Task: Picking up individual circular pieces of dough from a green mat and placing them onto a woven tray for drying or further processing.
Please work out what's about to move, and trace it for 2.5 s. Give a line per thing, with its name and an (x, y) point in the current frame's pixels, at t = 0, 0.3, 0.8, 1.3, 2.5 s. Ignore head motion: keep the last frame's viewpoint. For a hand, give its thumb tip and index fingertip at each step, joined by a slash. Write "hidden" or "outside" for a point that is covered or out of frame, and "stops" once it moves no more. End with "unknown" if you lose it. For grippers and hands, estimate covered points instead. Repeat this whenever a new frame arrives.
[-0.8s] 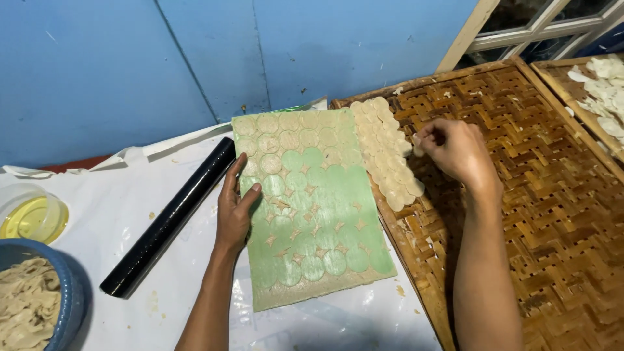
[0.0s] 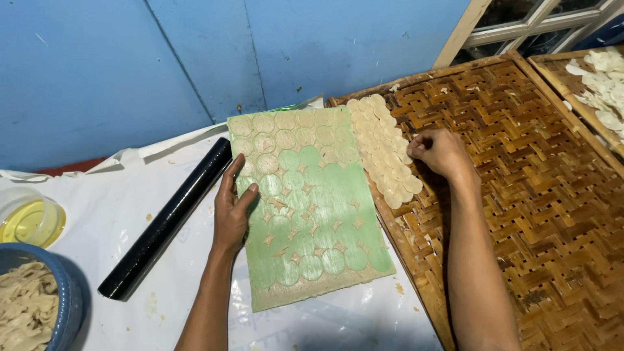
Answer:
left hand: (257, 186)/(241, 156) (255, 186)/(230, 153) stops
right hand: (411, 154)/(412, 150) (414, 151)/(416, 141) (350, 156)/(350, 151) (347, 161)/(348, 155) (350, 159)/(352, 158)

